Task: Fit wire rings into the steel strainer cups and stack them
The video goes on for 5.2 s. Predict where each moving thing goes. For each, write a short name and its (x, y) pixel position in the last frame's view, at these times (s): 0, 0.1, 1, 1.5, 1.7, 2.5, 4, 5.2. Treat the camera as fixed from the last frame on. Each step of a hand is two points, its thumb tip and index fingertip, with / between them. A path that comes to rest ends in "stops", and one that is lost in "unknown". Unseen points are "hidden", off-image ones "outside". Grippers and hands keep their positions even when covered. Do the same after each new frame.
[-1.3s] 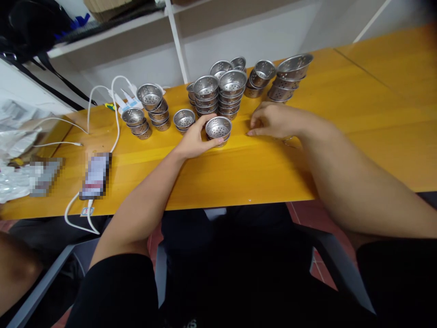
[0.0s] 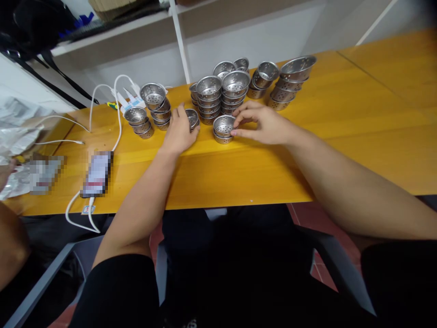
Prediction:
steel strainer cup: (225, 127) (224, 127) (224, 113) (227, 112) (227, 110) (226, 115) (226, 115) hidden
steel strainer cup: (190, 118) (192, 122) (218, 128) (219, 130) (217, 128) (215, 125) (210, 110) (218, 116)
left hand: (203, 130)/(187, 106) (202, 131)/(187, 109) (227, 146)/(220, 116) (226, 145)/(218, 116) (223, 143)/(215, 117) (226, 143)/(219, 116) (217, 124)/(202, 100) (206, 143)/(190, 109)
right hand: (228, 137)/(233, 131) (227, 137)/(233, 130) (220, 131)/(221, 114) (224, 123)/(227, 108) (226, 123)/(228, 106) (221, 140)/(220, 137) (224, 133)/(222, 119) (221, 132)/(217, 113)

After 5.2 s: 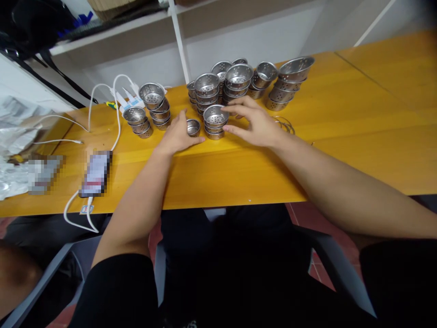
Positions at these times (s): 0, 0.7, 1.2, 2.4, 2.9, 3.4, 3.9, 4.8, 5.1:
steel strainer cup: (192, 128) (199, 110) (209, 121) (208, 124) (195, 103) (201, 101) (212, 109) (216, 110) (217, 110)
left hand: (204, 143)/(189, 109) (214, 133)/(199, 97) (221, 146)/(215, 108) (219, 143)/(211, 114) (204, 121)/(188, 88) (205, 116)/(195, 87) (215, 118)/(209, 94) (214, 128)/(209, 97) (215, 128)/(210, 98)
right hand: (219, 132)/(216, 113) (220, 133)/(213, 107) (219, 145)/(218, 139) (224, 141)/(224, 137) (244, 133)/(252, 127) (227, 124)/(225, 107) (219, 130)/(215, 106) (222, 125)/(213, 100) (222, 126)/(214, 101)

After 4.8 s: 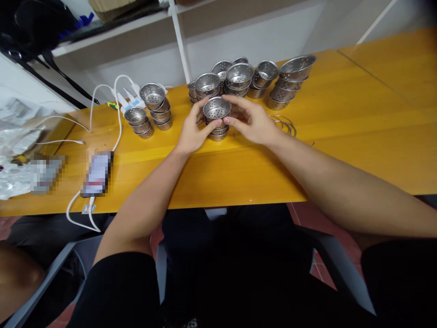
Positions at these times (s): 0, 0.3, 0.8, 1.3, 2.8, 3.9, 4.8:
steel strainer cup: (152, 95) (152, 95) (152, 95) (153, 95) (211, 117) (197, 100) (216, 101)
left hand: (215, 128)/(210, 97) (216, 128)/(211, 98) (217, 126)/(210, 97) (159, 98)/(147, 89) (211, 141)/(210, 102) (202, 116)/(188, 86) (213, 119)/(211, 93)
right hand: (223, 124)/(214, 100) (223, 126)/(215, 101) (222, 127)/(215, 99) (226, 123)/(221, 98) (218, 140)/(218, 131) (240, 132)/(248, 126) (227, 117)/(218, 94)

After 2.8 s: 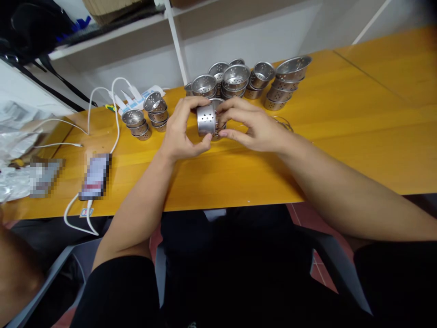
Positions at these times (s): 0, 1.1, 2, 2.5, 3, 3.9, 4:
steel strainer cup: (207, 119) (194, 102) (213, 103) (214, 103) (223, 94) stops
steel strainer cup: (154, 103) (154, 103) (154, 103) (154, 103) (154, 103) (162, 92) (179, 99)
left hand: (208, 143)/(207, 104) (199, 118)/(185, 88) (210, 120)/(208, 94) (217, 114)/(210, 94) (217, 121)/(207, 115) (171, 103)/(166, 102) (188, 109)/(175, 105)
right hand: (215, 141)/(215, 133) (237, 133)/(246, 127) (224, 118)/(214, 95) (216, 122)/(214, 93) (220, 119)/(218, 87) (219, 124)/(212, 106) (214, 135)/(206, 119)

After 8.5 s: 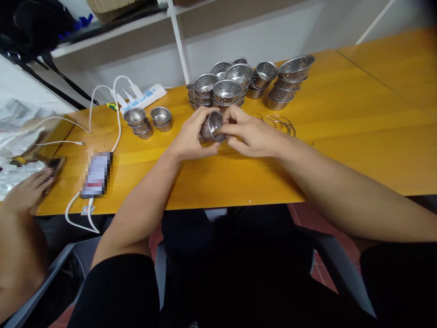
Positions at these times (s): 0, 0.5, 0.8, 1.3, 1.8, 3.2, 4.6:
steel strainer cup: (212, 127) (212, 129) (208, 129) (199, 122) (201, 126) (200, 130) (200, 130)
steel strainer cup: (161, 117) (161, 117) (161, 117) (161, 117) (161, 117) (164, 116) (211, 121)
left hand: (224, 148)/(222, 113) (223, 151)/(221, 118) (218, 147)/(216, 117) (205, 136)/(197, 110) (207, 140)/(202, 115) (182, 120)/(168, 115) (220, 141)/(217, 107)
right hand: (219, 141)/(211, 139) (220, 146)/(225, 137) (223, 140)/(229, 132) (245, 138)/(255, 134) (219, 145)/(207, 133) (216, 152)/(202, 131) (216, 137)/(219, 131)

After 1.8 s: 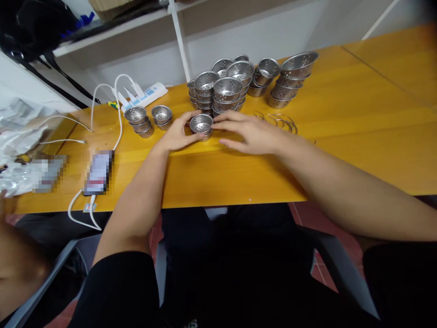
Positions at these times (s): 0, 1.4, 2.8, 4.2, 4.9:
steel strainer cup: (161, 115) (165, 114) (211, 120) (195, 120) (199, 118)
left hand: (208, 139)/(203, 113) (183, 118)/(169, 113) (221, 140)/(219, 106) (205, 134)/(200, 105) (197, 121)/(200, 107)
right hand: (220, 144)/(208, 131) (217, 151)/(203, 130) (217, 136)/(220, 130) (241, 133)/(246, 127) (212, 154)/(198, 124)

